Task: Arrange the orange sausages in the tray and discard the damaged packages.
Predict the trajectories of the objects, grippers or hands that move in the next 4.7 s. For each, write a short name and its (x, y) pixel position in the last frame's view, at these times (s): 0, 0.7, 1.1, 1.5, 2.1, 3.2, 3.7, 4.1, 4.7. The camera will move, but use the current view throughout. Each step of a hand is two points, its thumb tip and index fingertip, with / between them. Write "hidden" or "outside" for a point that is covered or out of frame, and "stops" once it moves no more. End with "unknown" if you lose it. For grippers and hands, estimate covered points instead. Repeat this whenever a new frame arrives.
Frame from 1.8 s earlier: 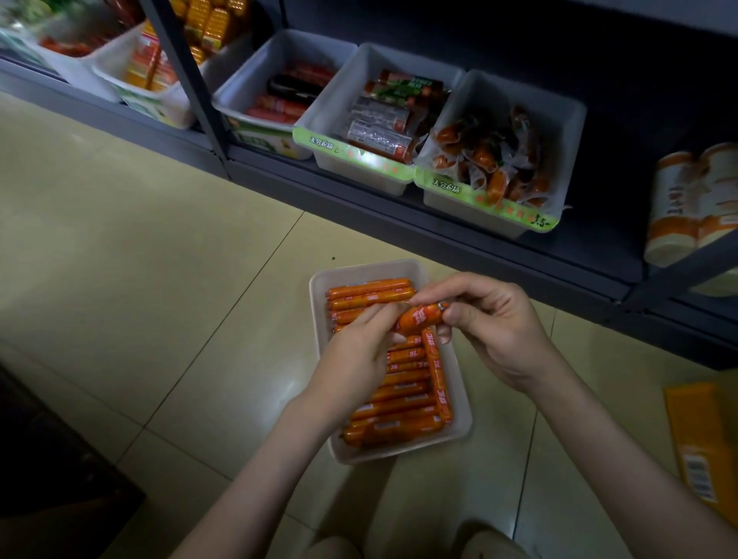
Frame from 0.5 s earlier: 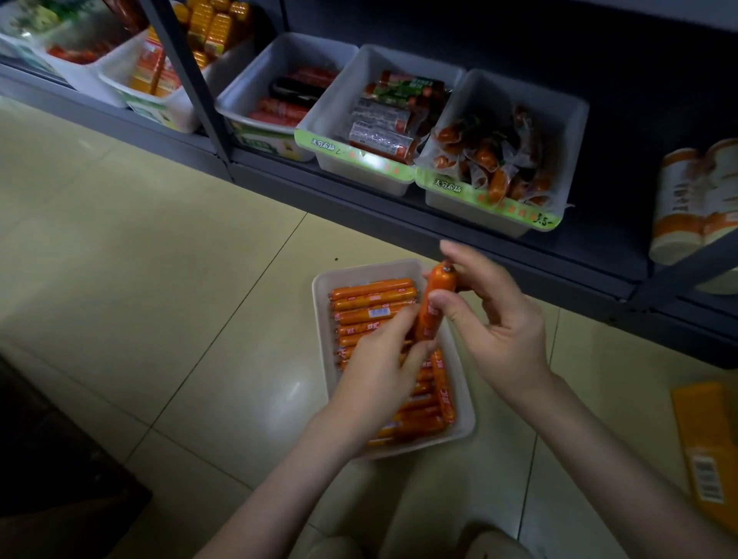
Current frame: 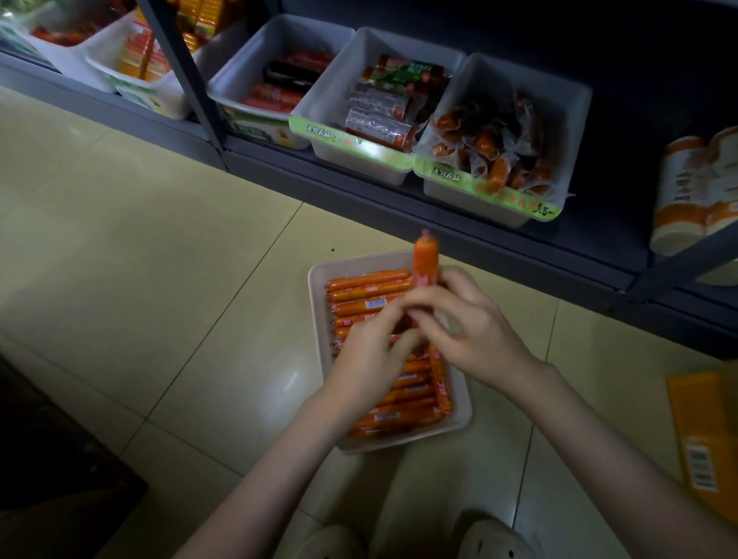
orange wrapped sausage: (426, 282) (435, 350) (437, 354) (436, 356) (440, 373) stops
orange wrapped sausage: hidden hidden (396, 384) (373, 371) (391, 346) hidden (413, 343) (430, 351) (426, 381)
left hand: (423, 324)/(433, 292) (385, 417)/(388, 394) (378, 386)/(375, 377) (373, 363)/(383, 347) (399, 331)/(414, 300) (398, 336)/(412, 327) (429, 369)/(423, 377) (387, 419)/(390, 402) (380, 414)/(379, 395)
right hand: (412, 308)/(397, 295) (445, 408)/(438, 374) (436, 352)/(425, 346) (427, 345)/(422, 323) (422, 307)/(406, 286) (406, 315)/(408, 275) (404, 338)/(396, 334) (422, 381)/(429, 352) (428, 376)/(426, 345)

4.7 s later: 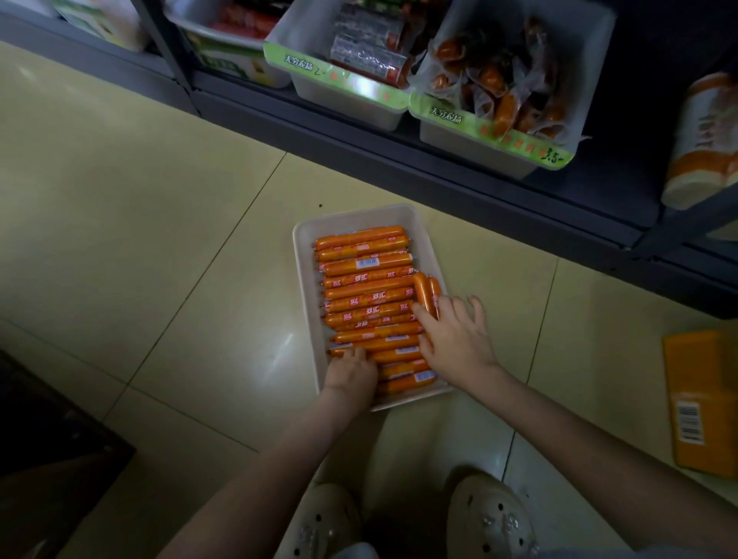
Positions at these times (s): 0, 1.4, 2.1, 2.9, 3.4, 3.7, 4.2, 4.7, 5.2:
orange wrapped sausage: (392, 370) (399, 269) (408, 294) (412, 244) (407, 261) (424, 257) (397, 278) (362, 377) (362, 377)
orange wrapped sausage: (401, 384) (401, 384) (401, 384) (401, 384) (401, 384) (401, 384) (401, 384) (396, 383) (370, 353)
left hand: (372, 376)/(371, 357) (387, 285)/(398, 247) (411, 265)/(423, 322) (414, 260)/(431, 247) (380, 249)/(422, 252) (399, 260)/(434, 264) (411, 288)/(429, 287) (383, 384)/(384, 374) (358, 356)/(352, 354)
right hand: (422, 338)/(420, 306) (423, 254)/(405, 225) (466, 216)/(454, 220) (397, 274)/(416, 222) (409, 272)/(423, 227) (419, 268)/(429, 218) (398, 294)/(371, 284) (417, 359)/(416, 310) (419, 328)/(411, 296)

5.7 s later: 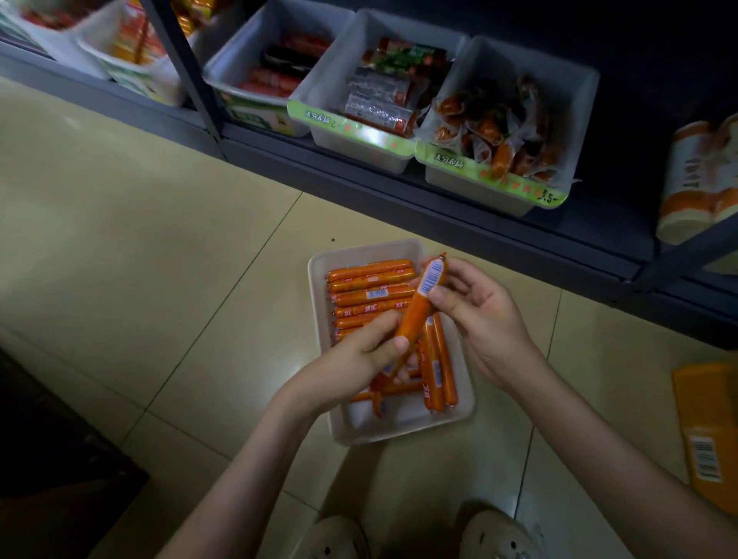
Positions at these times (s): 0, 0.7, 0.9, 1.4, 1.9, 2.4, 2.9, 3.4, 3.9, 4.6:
orange wrapped sausage: (377, 394) (377, 394) (377, 394) (377, 394) (377, 394) (377, 394) (371, 347) (400, 352) (401, 369) (401, 369)
orange wrapped sausage: (415, 315) (372, 291) (381, 289) (418, 294) (389, 286) (422, 281) (414, 360) stops
orange wrapped sausage: hidden hidden hidden hidden hidden hidden hidden (366, 364) (382, 363) (398, 303)
left hand: (414, 338)/(418, 330) (373, 269)/(405, 279) (383, 267)/(420, 281) (425, 308)/(418, 276) (378, 262)/(407, 272) (403, 287)/(449, 329) (381, 380)/(372, 362) (391, 391)/(394, 361) (366, 360)/(366, 347) (390, 329)/(391, 287)
right hand: (423, 290)/(421, 263) (400, 312)/(400, 283) (414, 308)/(419, 277) (423, 284)/(431, 262) (405, 305)/(396, 265) (416, 290)/(413, 253) (411, 347)/(413, 296) (405, 370)/(400, 362) (410, 382)/(404, 363) (417, 295)/(420, 276)

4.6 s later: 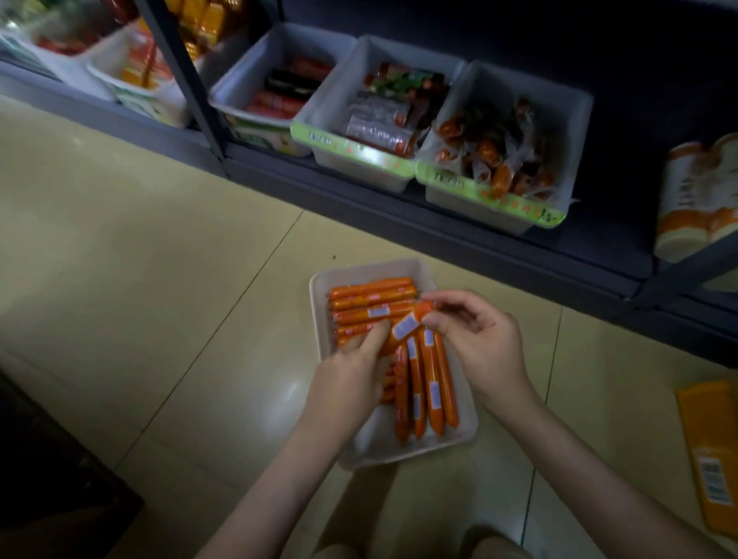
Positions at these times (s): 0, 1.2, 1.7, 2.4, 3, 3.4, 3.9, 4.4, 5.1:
orange wrapped sausage: (404, 327) (391, 305) (432, 333) (432, 309) (418, 370) (420, 380) stops
orange wrapped sausage: hidden hidden hidden hidden (361, 387) (382, 389) (393, 320) (420, 224) (411, 236)
left hand: (393, 349)/(394, 307) (399, 309)/(422, 299) (444, 353)/(443, 343) (429, 355)/(431, 331) (386, 400)/(385, 377) (378, 391)/(374, 393) (382, 338)/(384, 344) (410, 253)/(408, 227) (422, 216)/(440, 234)
right hand: (421, 316)/(424, 298) (416, 326)/(403, 285) (448, 296)/(425, 289) (424, 331)/(409, 322) (416, 409)/(401, 363) (417, 375)/(414, 353) (424, 299)/(414, 286) (439, 206)/(442, 162) (448, 248)/(441, 214)

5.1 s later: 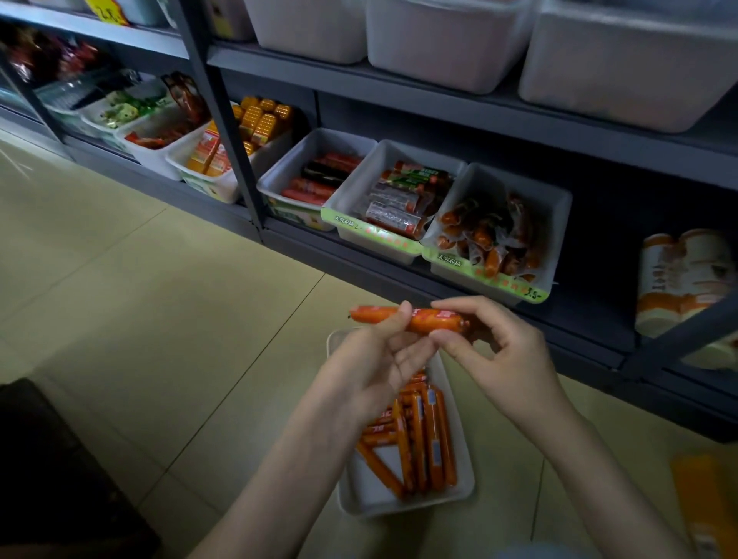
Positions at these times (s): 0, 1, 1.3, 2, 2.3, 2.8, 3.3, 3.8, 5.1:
orange wrapped sausage: (378, 467) (378, 467) (363, 443) (396, 439) (396, 448) stops
orange wrapped sausage: (409, 318) (419, 380) (420, 437) (415, 428) (410, 434) hidden hidden hidden hidden
orange wrapped sausage: hidden hidden hidden hidden (367, 437) (372, 443) (401, 364) (407, 349) (385, 328)
left hand: (417, 305)/(432, 316) (418, 407)/(409, 413) (398, 456)/(369, 422) (401, 441)/(395, 413) (376, 455)/(379, 423) (371, 427)/(359, 425) (380, 403)/(383, 408) (403, 360)/(407, 341) (394, 323)/(409, 332)
right hand: (433, 332)/(429, 307) (411, 385)/(407, 388) (413, 431)/(430, 386) (414, 484)/(398, 419) (404, 458)/(392, 426) (403, 460)/(392, 435) (408, 352)/(399, 348) (409, 351)/(404, 331) (419, 372)/(408, 325)

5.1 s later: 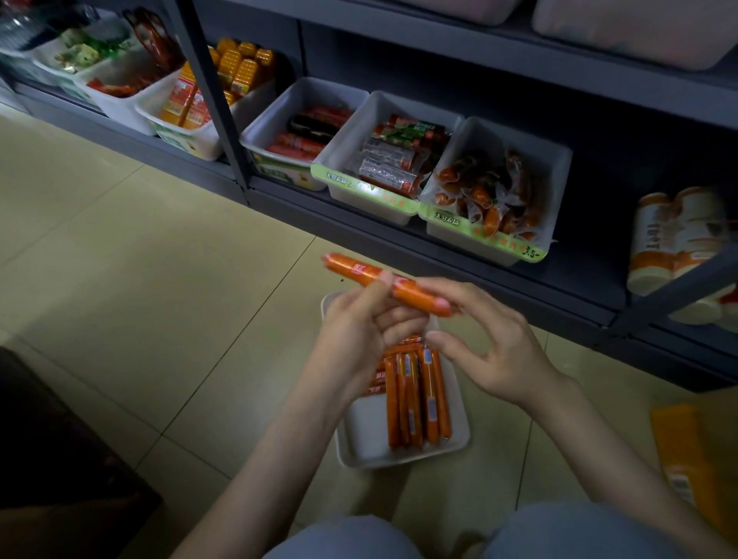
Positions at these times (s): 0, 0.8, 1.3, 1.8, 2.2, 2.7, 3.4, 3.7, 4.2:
orange wrapped sausage: (387, 284) (429, 314) (385, 290) (364, 380) (379, 401) (379, 415) stops
orange wrapped sausage: hidden hidden hidden hidden (355, 381) (358, 379) (379, 353) (404, 324) (418, 296)
left hand: (400, 275)/(415, 286) (422, 328)/(433, 315) (397, 305)/(413, 286) (380, 368)/(382, 365) (381, 410)/(377, 386) (370, 399)/(366, 378) (370, 359)/(369, 367) (399, 360)/(400, 358) (409, 318)/(413, 298)
right hand: (427, 325)/(415, 276) (430, 330)/(410, 317) (414, 320)/(426, 257) (418, 352)/(419, 320) (411, 449)/(387, 412) (415, 459)/(390, 426) (392, 358)/(383, 349) (422, 285)/(412, 281) (427, 282)/(428, 259)

